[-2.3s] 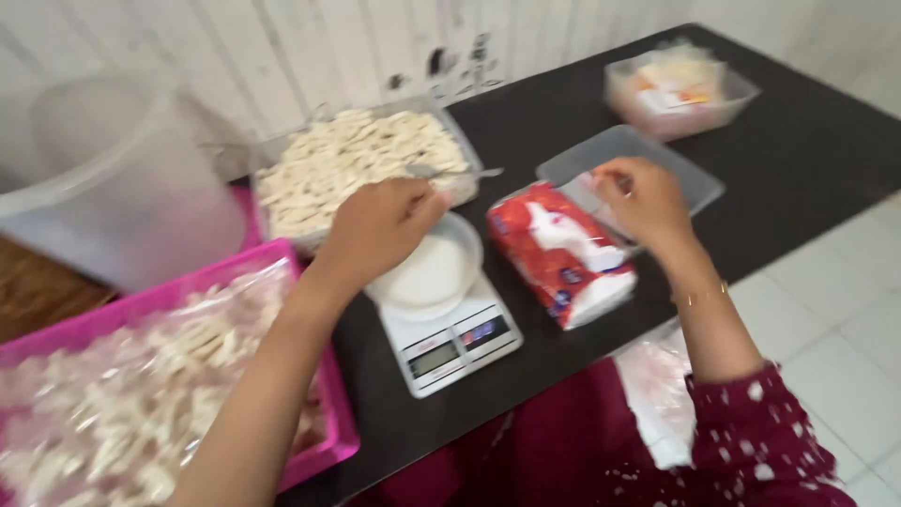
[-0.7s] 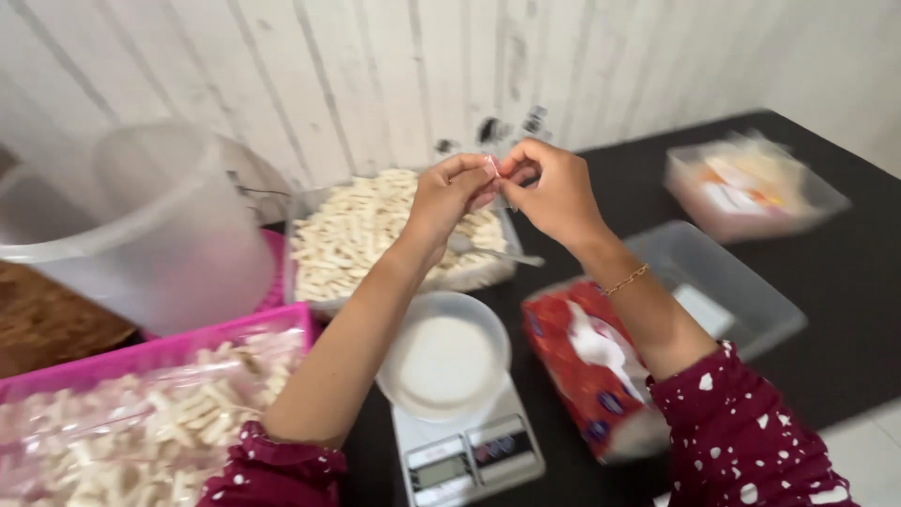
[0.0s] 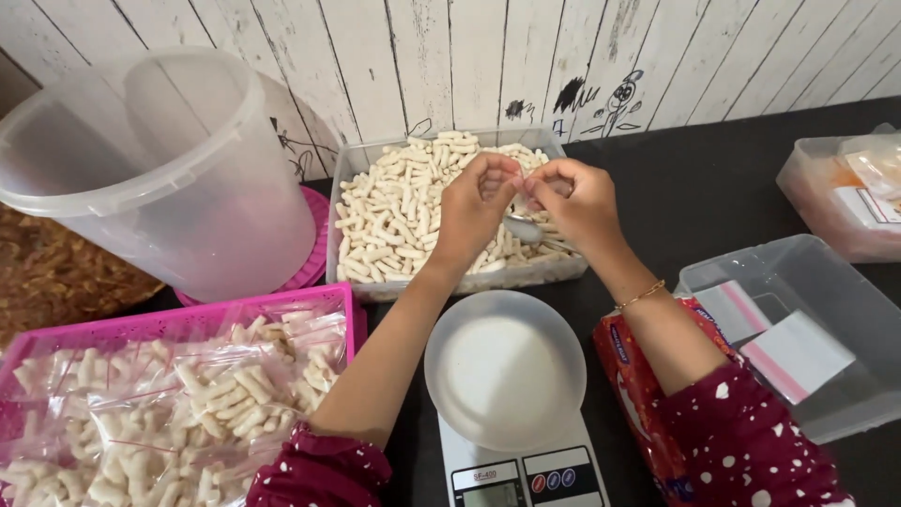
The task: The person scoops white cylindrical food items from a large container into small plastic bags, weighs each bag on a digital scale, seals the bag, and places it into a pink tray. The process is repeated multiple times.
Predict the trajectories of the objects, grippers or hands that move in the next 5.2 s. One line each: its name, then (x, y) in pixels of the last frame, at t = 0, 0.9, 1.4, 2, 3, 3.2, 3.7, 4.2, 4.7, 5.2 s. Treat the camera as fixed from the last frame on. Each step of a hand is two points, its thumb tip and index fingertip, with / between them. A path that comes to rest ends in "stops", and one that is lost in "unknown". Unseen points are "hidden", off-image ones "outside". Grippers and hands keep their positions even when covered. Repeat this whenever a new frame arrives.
metal spoon: (541, 237) (541, 237) (541, 237) hidden (567, 205) (555, 199) (532, 232) (568, 156) (531, 202) (530, 197)
small clear zip bag: (521, 190) (513, 184) (532, 199) (522, 215) (431, 179) (425, 177) (419, 171) (446, 183) (436, 179) (427, 179)
left hand: (519, 180)/(517, 167) (516, 186)/(512, 165) (537, 236)/(545, 173) (513, 223)/(525, 189) (471, 171)/(436, 168) (466, 167)/(433, 165) (457, 159)/(422, 160) (491, 191)/(449, 185) (475, 178)/(439, 178) (464, 180)/(423, 171)
right hand: (529, 187)/(524, 183) (524, 191)/(519, 190) (539, 206)/(524, 209) (509, 230)/(499, 225) (586, 197)/(572, 209) (569, 191)/(560, 195) (543, 224)/(545, 221) (597, 154)/(593, 154) (551, 180)/(537, 190) (574, 170)/(556, 182)

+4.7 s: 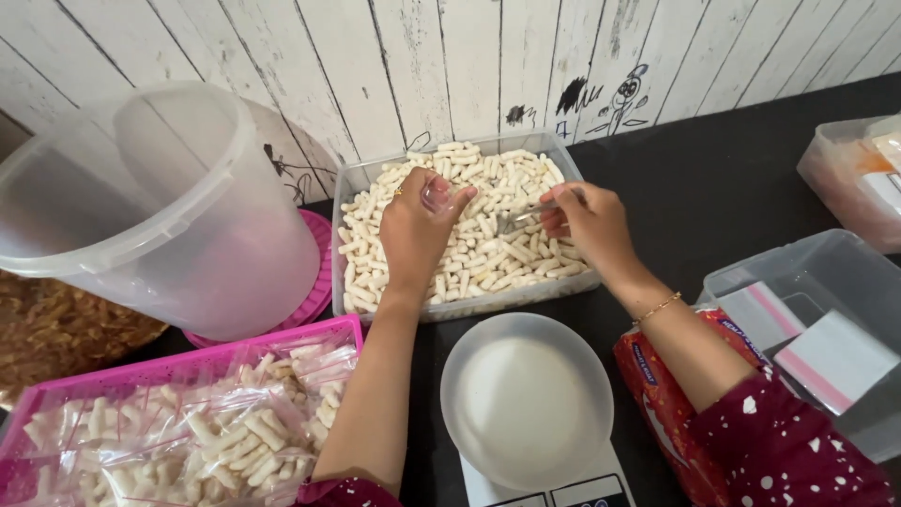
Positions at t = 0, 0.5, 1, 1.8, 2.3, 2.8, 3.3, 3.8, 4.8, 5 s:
metal spoon: (538, 210) (535, 206) (535, 179) (503, 199) (518, 183) (532, 209) (521, 215) (547, 168) (517, 184) (541, 166)
small clear zip bag: (438, 199) (428, 198) (459, 209) (465, 203) (460, 203) (454, 206) (435, 199) (452, 206) stops
left hand: (479, 194)/(441, 196) (468, 196)/(424, 190) (505, 217)/(451, 203) (516, 208)/(474, 197) (504, 205)/(479, 186) (496, 206)/(459, 202) (482, 192)/(443, 189) (482, 211)/(451, 201) (502, 197)/(461, 185) (497, 192)/(462, 190)
right hand: (559, 191)/(545, 201) (582, 178)/(564, 191) (583, 153)/(562, 163) (531, 180)/(519, 191) (571, 160)/(551, 167) (556, 190)/(544, 200) (561, 191)/(542, 204) (604, 141)/(578, 155) (570, 162)/(544, 178) (606, 137)/(581, 155)

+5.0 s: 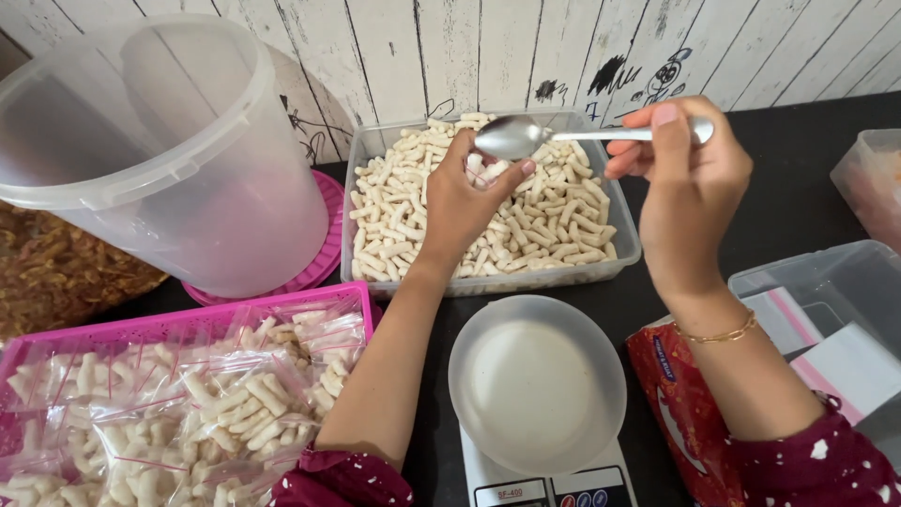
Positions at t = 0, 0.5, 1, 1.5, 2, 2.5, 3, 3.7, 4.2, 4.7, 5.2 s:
metal spoon: (591, 135) (607, 136) (581, 154) (584, 160) (570, 179) (666, 113) (581, 221) (549, 228) stops
small clear zip bag: (484, 170) (482, 169) (492, 182) (497, 186) (502, 197) (504, 230) (535, 238) (517, 410) (511, 423) stops
left hand: (531, 165)/(492, 161) (534, 171)/(490, 151) (544, 177)/(508, 159) (548, 188)/(514, 170) (554, 208)/(541, 199) (528, 201)/(548, 197) (541, 189)/(547, 139) (475, 343)/(481, 313) (452, 357)/(443, 332) (460, 373)/(457, 350) (463, 369)/(460, 351)
right hand: (667, 109)/(633, 129) (685, 107)/(652, 126) (646, 123)/(613, 141) (649, 131)/(619, 152) (607, 165)/(589, 172) (780, 66)/(731, 94) (626, 214)/(624, 213) (540, 348)/(536, 341) (637, 286)/(639, 294) (675, 294)/(648, 302) (552, 328)/(538, 317)

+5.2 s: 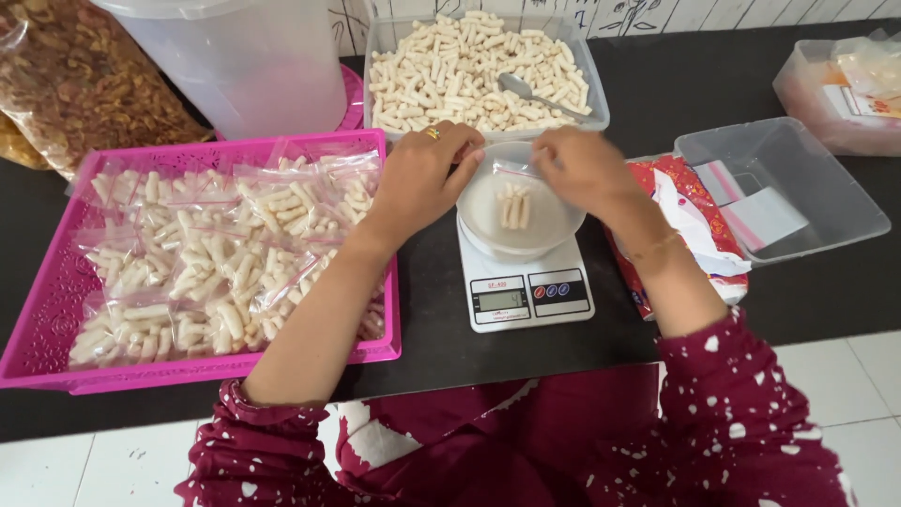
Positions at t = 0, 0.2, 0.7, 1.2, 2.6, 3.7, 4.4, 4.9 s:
small clear zip bag: (514, 200) (515, 201) (520, 33) (502, 55) (496, 69) (511, 198) (510, 214) (512, 216)
left hand: (481, 156)/(479, 146) (479, 158)/(477, 149) (554, 90)/(516, 33) (524, 82)/(496, 54) (510, 97)/(497, 66) (513, 60)/(508, 52) (503, 136)/(487, 99) (495, 151)/(484, 144)
right hand: (545, 149)/(534, 150) (507, 181)/(513, 167) (518, 34)/(525, 33) (529, 49)/(523, 51) (504, 69)/(512, 71) (523, 165)/(523, 162) (546, 157)/(533, 160) (516, 191)/(519, 193)

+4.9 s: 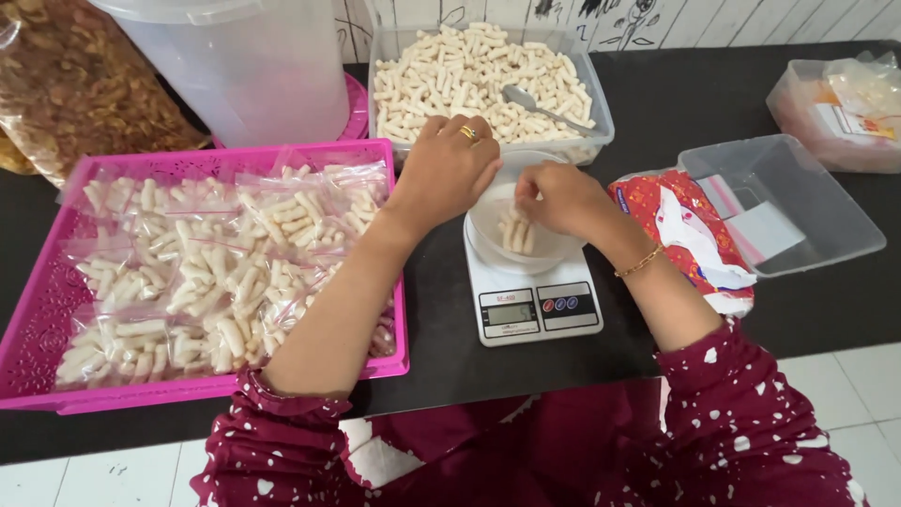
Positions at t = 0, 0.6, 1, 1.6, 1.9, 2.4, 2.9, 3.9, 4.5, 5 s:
small clear zip bag: (517, 225) (516, 180) (512, 171) (500, 167) (507, 165) (503, 154) (384, 178) hidden hidden hidden
small clear zip bag: hidden hidden hidden hidden hidden hidden hidden (738, 195) (728, 190) (771, 176)
left hand: (503, 161)/(491, 154) (521, 164)/(510, 165) (525, 143)/(534, 137) (507, 128)/(522, 118) (514, 123)/(527, 105) (510, 127)/(508, 90) (368, 115)/(362, 56) (752, 146)/(750, 138) (718, 180)/(720, 166) (760, 174)/(738, 186)
right hand: (521, 200)/(524, 202) (527, 167)/(532, 163) (535, 158)/(533, 137) (518, 161)/(507, 143) (520, 143)/(520, 122) (523, 137)/(532, 103) (412, 139)/(417, 136) (761, 172)/(763, 171) (736, 190)/(745, 180) (792, 169)/(785, 180)

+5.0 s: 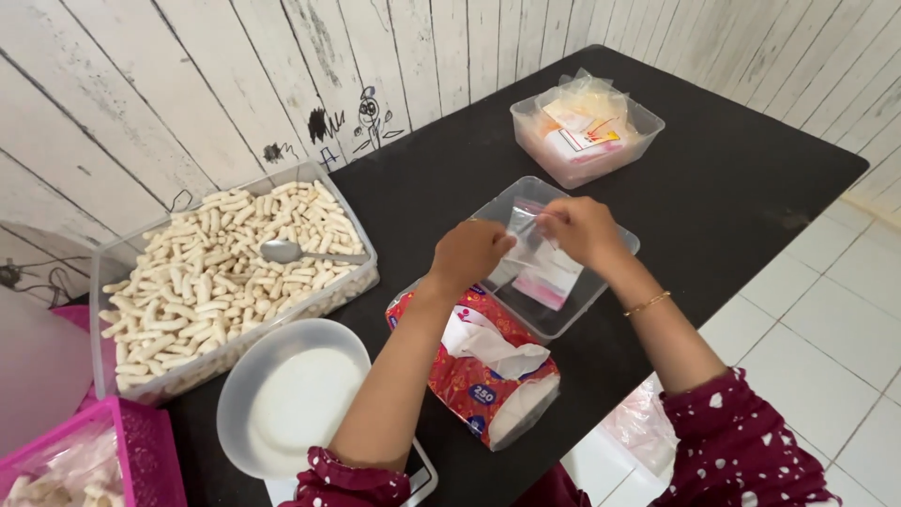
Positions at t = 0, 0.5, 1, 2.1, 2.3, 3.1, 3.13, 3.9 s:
small clear zip bag: (522, 234) (564, 213) (426, 156) (228, 232) (223, 237) (210, 237) (211, 237) (250, 260)
left hand: (511, 239)/(503, 254) (485, 252)/(478, 256) (411, 154)/(407, 162) (227, 240)/(245, 247) (227, 245)/(228, 254) (212, 248)/(211, 267) (216, 248)/(214, 265) (262, 272)/(228, 234)
right hand: (538, 217)/(540, 227) (587, 196)/(589, 190) (456, 158)/(450, 155) (236, 241)/(238, 243) (240, 243)/(239, 243) (235, 233)/(207, 239) (236, 233)/(210, 238) (238, 277)/(256, 262)

